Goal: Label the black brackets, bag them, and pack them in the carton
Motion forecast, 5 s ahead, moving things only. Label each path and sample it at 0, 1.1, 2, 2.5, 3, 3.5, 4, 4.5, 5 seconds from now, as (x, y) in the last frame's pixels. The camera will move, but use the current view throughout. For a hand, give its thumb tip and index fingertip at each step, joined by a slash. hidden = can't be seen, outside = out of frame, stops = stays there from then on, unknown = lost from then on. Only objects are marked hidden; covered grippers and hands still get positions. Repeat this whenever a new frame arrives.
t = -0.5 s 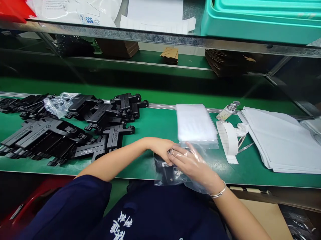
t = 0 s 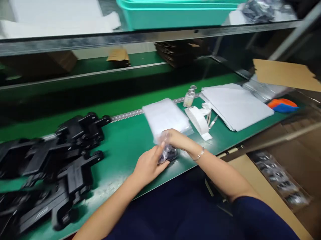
black plastic bracket: (169, 154) (275, 183) hidden hidden hidden hidden hidden hidden hidden
clear plastic bag: (167, 149) (274, 181) hidden hidden hidden hidden hidden hidden hidden
black plastic bracket: hidden hidden outside outside (143, 157) (164, 155) (161, 159) (170, 157) (155, 159)
left hand: (166, 160)/(165, 142) (197, 157)/(200, 153) (94, 152)/(99, 144) outside (151, 163)/(153, 146) (158, 156)/(155, 149) (154, 147)/(159, 153) (162, 171)/(163, 159) (143, 154)/(147, 149)
right hand: (154, 139)/(159, 143) (274, 182)/(277, 181) unknown

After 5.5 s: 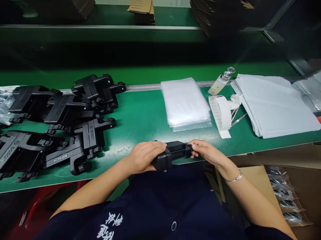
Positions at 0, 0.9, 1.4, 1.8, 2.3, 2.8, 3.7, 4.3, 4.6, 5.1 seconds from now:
black plastic bracket: (172, 153) (171, 139) (162, 129) (178, 147) (181, 142) (172, 141) (154, 138) (154, 134) stops
white label backing strip: (221, 114) (221, 114) (221, 114) (221, 114) (221, 114) (221, 114) (223, 116) (219, 133) (220, 136) (227, 135)
small printed label: hidden hidden hidden hidden hidden hidden hidden (225, 113) (230, 118) (261, 118)
left hand: (164, 170)/(164, 149) (152, 133)/(158, 126) (142, 118)/(153, 119) (174, 126)/(176, 123) (163, 157)/(165, 125) (156, 127)/(167, 134) (152, 123)/(147, 116) (226, 117)/(223, 111) (229, 120)/(230, 115) (221, 124)/(233, 116)
right hand: (191, 145)/(189, 150) (189, 136)/(186, 136) (180, 144)/(179, 131) unknown

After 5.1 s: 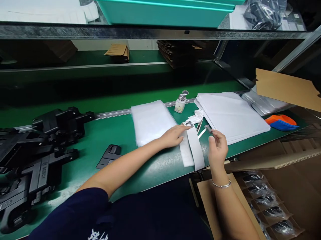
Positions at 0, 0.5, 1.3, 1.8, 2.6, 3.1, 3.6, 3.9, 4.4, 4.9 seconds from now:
black plastic bracket: (109, 158) (109, 162) (121, 171) (120, 171) (122, 170) (126, 169) (133, 172) (163, 159) (170, 154) (169, 155)
clear plastic bag: hidden hidden hidden hidden hidden hidden hidden (152, 123) (132, 129) (130, 147)
white label backing strip: (193, 147) (184, 124) stops
small printed label: (208, 128) (177, 140) (131, 169) (130, 170) (130, 170) (133, 170) (137, 175) (164, 167) (172, 161) (176, 154)
left hand: (182, 137)/(191, 129) (111, 150)/(120, 141) (121, 170)/(125, 155) (120, 170)/(124, 155) (120, 182)/(130, 175) (124, 183)/(133, 175) (132, 138)/(136, 137) (150, 131)/(151, 133) (134, 144)/(133, 144) (144, 175)/(151, 160)
right hand: (207, 137)/(209, 132) (179, 141)/(178, 144) (134, 165)/(135, 169) (133, 164)/(135, 169) (136, 167)/(136, 162) (141, 170)/(137, 157) (145, 175)/(143, 165) (174, 170)/(170, 163) (180, 164)/(182, 154) (179, 163)/(182, 155)

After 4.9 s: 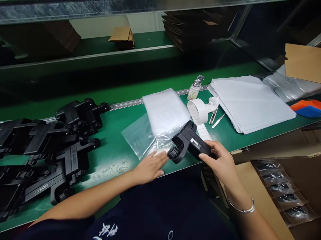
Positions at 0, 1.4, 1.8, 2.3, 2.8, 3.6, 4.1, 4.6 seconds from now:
black plastic bracket: (190, 143) (169, 161) (165, 151) (147, 149) (149, 159) (162, 155) (205, 183) (311, 228)
clear plastic bag: (146, 137) (116, 154) (128, 149) (144, 148) (158, 172) (162, 150) (205, 179) (313, 227)
small printed label: (196, 143) (176, 163) hidden hidden hidden hidden hidden hidden
left hand: (162, 162)/(167, 149) (141, 159)/(142, 162) (140, 171)/(142, 174) (183, 171)/(182, 175) (141, 166)/(149, 152) (162, 164)/(160, 141) (193, 171)/(199, 140) (206, 160)/(207, 158)
right hand: (201, 152)/(202, 144) (176, 168)/(177, 156) (172, 160)/(175, 151) (161, 152)/(157, 147) (155, 167)/(139, 168) (153, 141)/(156, 142) (213, 173)/(209, 163) outside

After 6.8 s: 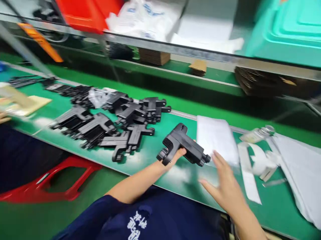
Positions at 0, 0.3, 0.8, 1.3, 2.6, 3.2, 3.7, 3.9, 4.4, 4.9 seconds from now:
black plastic bracket: (183, 145) (202, 174) (205, 175) (207, 181) (197, 171) (200, 168) (194, 154) (203, 162) (204, 178) (209, 172)
left hand: (186, 149)/(189, 140) (198, 165)/(201, 161) (206, 172)/(200, 160) (199, 189)/(205, 178) (195, 173)/(190, 154) (191, 154)/(191, 152) (180, 139)/(187, 146) (190, 144)/(194, 146) (205, 154)/(206, 154) (195, 165)/(197, 149)

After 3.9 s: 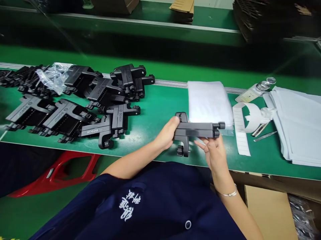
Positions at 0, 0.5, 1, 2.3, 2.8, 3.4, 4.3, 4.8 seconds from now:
black plastic bracket: (196, 131) (197, 146) (201, 141) (177, 133) (173, 128) (173, 128) (185, 139) (188, 142)
white label backing strip: (248, 121) (248, 121) (248, 121) hidden (240, 153) (238, 157) (249, 117) (249, 117)
small printed label: hidden hidden hidden hidden (254, 128) (268, 141) (213, 144) (192, 141)
left hand: (178, 116)/(185, 117) (195, 124)/(198, 124) (184, 138)/(187, 120) (183, 122)/(181, 112) (255, 132)/(252, 123) (270, 140)/(264, 139) (176, 130)/(179, 123) (183, 135)/(187, 129)
right hand: (209, 140)/(210, 128) (208, 138)/(196, 135) (220, 150)/(216, 136) unknown

